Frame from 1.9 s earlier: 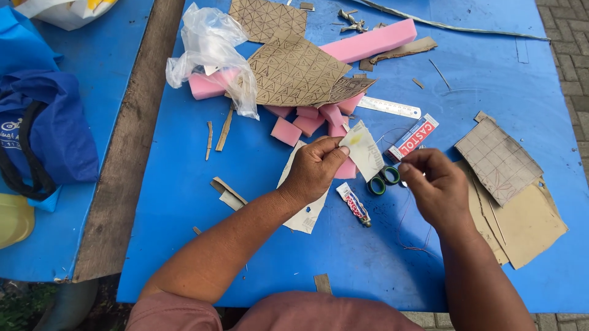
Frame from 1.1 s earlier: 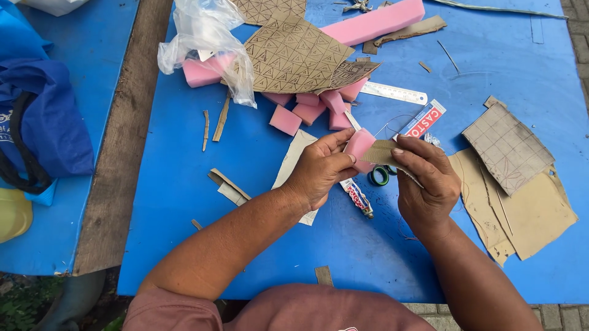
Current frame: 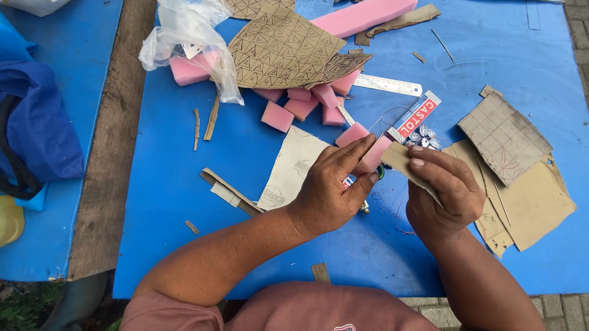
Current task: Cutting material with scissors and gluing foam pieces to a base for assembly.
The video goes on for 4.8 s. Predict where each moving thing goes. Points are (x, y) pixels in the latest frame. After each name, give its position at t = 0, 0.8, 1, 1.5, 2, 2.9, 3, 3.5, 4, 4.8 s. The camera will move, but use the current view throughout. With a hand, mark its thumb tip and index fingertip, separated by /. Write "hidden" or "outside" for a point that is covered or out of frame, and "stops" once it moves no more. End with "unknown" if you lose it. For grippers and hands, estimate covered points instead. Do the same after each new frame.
small cardboard strip with white backing: (407, 165) (393, 166) (392, 166) (384, 167) (372, 166) (371, 171) (370, 177) (359, 190) (374, 155) (382, 172)
small pink foam block: (373, 155) (365, 168) (365, 169) (361, 170) (382, 163) (382, 163) (375, 166) (346, 179) (358, 167) (357, 160)
left hand: (375, 176)/(372, 136) (375, 177)/(378, 140) (374, 178)/(378, 140) (376, 183)/(381, 142) (370, 173)/(378, 149) (359, 164)/(372, 149) (358, 160)/(370, 146) (359, 160)/(366, 142) (354, 167)/(357, 149) (355, 162)/(359, 144)
right hand: (410, 163)/(415, 167) (393, 168)/(397, 169) (394, 169)/(395, 171) (389, 173)/(384, 172) (394, 172)/(407, 150) (395, 159)/(391, 152) (393, 157)/(392, 140) (363, 182)/(360, 167) (369, 162)/(365, 151) (373, 171)/(373, 152)

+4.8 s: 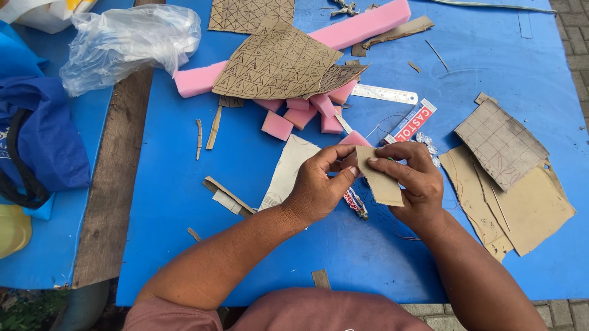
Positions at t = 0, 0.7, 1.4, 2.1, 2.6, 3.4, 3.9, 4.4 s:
small cardboard strip with white backing: (379, 177) (384, 188) (355, 195) (369, 177) (381, 149) (392, 133) (364, 160) (326, 114)
small pink foam block: (354, 165) (354, 170) (350, 174) (347, 177) (363, 176) (353, 166) (334, 184) (318, 153)
left hand: (352, 168)/(356, 150) (364, 178)/(368, 149) (339, 163)/(345, 159) (344, 161)/(358, 155) (358, 182)/(362, 158) (344, 166)/(352, 151) (349, 154)/(358, 152) (318, 121)/(321, 125)
right hand: (370, 176)/(370, 157) (371, 178)/(368, 166) (349, 176)/(349, 162) (376, 173)/(366, 155) (377, 156)/(371, 154) (393, 148)/(385, 148) (371, 173)/(365, 177) (360, 191)/(361, 184)

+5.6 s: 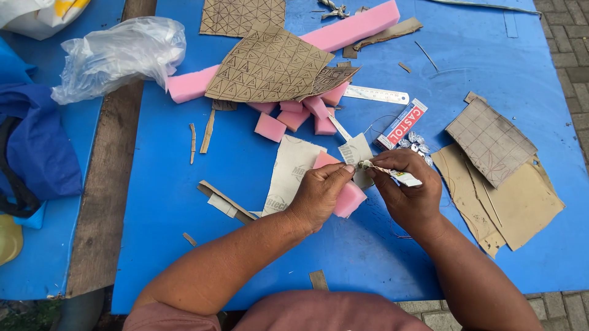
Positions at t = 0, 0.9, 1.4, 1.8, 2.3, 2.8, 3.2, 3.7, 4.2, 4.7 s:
small cardboard strip with white backing: (358, 158) (360, 158) (359, 161) (360, 162) (360, 156) (359, 155) (357, 156) (345, 143) (354, 146) (383, 135)
small pink foam block: (347, 199) (348, 199) (346, 197) (347, 198) (346, 194) (345, 195) (345, 193) (332, 177) (337, 179) (353, 163)
Castol glue tube: (394, 174) (386, 187) (393, 181) (396, 180) (389, 185) (382, 186) (387, 183) (410, 156) (360, 204) (360, 204)
left hand: (348, 167)/(351, 177) (349, 166)/(354, 174) (347, 167)/(352, 172) (349, 167)/(352, 173) (347, 163)/(352, 171) (347, 165)/(351, 171) (346, 162)/(349, 169) (335, 145)/(337, 153) (340, 146)/(344, 152) (342, 173)/(347, 148)
right hand: (369, 166)/(378, 165) (369, 171)/(378, 174) (376, 164)/(382, 167) (378, 162)/(385, 166) (371, 170)/(379, 172) (365, 170)/(373, 174) (370, 164)/(376, 168) (392, 172)/(404, 148) (360, 174)/(358, 154) (390, 153)/(392, 136)

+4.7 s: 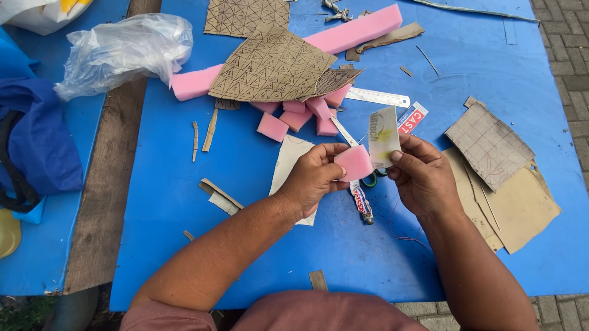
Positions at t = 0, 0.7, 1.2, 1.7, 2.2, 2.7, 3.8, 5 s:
small cardboard strip with white backing: (384, 137) (356, 152) (350, 145) (349, 145) (357, 167) (368, 185) (378, 203) (350, 189)
small pink foam block: (353, 164) (354, 149) (343, 157) (343, 157) (362, 157) (370, 171) (365, 210) (338, 180)
left hand: (343, 173)/(348, 149) (359, 160)/(347, 134) (355, 160)/(342, 131) (355, 157)/(343, 133) (365, 177)/(354, 140) (366, 196)/(365, 155) (346, 175)/(374, 137) (341, 194)/(346, 184)
right hand: (391, 155)/(393, 138) (381, 158)/(375, 152) (363, 159)/(357, 156) (355, 164)/(350, 157) (363, 178)/(380, 145) (383, 194)/(405, 172) (377, 216)/(392, 211) (357, 192)/(360, 175)

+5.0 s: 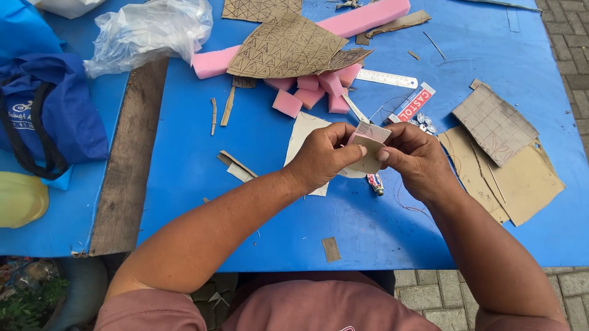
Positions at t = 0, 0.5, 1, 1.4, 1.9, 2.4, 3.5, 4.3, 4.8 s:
small cardboard strip with white backing: (367, 150) (345, 187) (351, 186) (350, 189) (349, 191) (349, 185) (351, 188) (350, 190) (345, 173)
small pink foam block: (356, 142) (335, 180) (339, 181) (339, 184) (341, 186) (340, 182) (342, 184) (342, 186) (338, 172)
Castol glue tube: (375, 183) (387, 157) (393, 173) (393, 180) (385, 189) (389, 182) (387, 185) (377, 181) (379, 145)
left hand: (360, 151)/(364, 144) (347, 189)/(349, 176) (354, 190)/(358, 168) (355, 195)/(359, 170) (356, 196)/(362, 172) (351, 191)/(357, 170) (353, 192)/(358, 169) (357, 197)/(362, 175) (347, 180)/(347, 153)
right hand: (374, 153)/(376, 139) (389, 169)/(383, 165) (369, 176)/(377, 171) (364, 177)/(374, 174) (357, 180)/(365, 180) (362, 175)/(372, 175) (362, 177)/(372, 180) (351, 179)/(361, 177) (379, 156)/(392, 122)

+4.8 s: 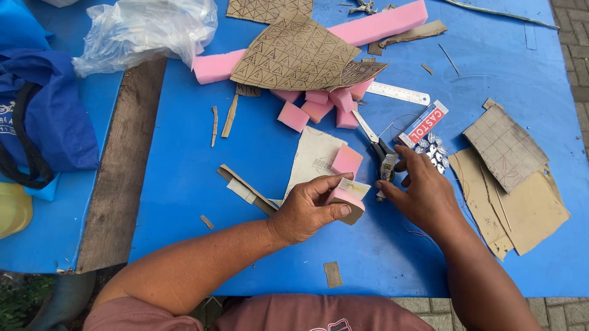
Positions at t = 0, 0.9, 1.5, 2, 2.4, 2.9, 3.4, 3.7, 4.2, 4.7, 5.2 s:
small cardboard strip with white backing: (350, 201) (352, 215) (357, 216) (356, 219) (349, 204) (348, 200) (345, 199) (350, 205) (352, 203) (345, 203) (345, 208)
small pink foam block: (342, 200) hidden hidden hidden (336, 197) (333, 193) (331, 198) (332, 205) (354, 196) (341, 197) (339, 200)
left hand: (352, 210)/(353, 179) (354, 215)/(356, 198) (358, 223)/(352, 221) (354, 224)/(351, 226) (351, 217)/(350, 179) (346, 198)/(347, 184) (352, 203)/(351, 185) (350, 217)/(357, 183) (348, 219)/(354, 178) (343, 211)/(352, 184) (350, 206)/(348, 185)
right hand: (384, 182)/(401, 146) (361, 223)/(363, 202) (359, 227)/(357, 219) (363, 238)/(366, 214) (361, 205)/(365, 183) (356, 204)/(356, 186) (352, 202)/(349, 194) (353, 214)/(362, 191) (353, 216)/(364, 173) (365, 196)/(367, 175) (360, 200)/(366, 185)

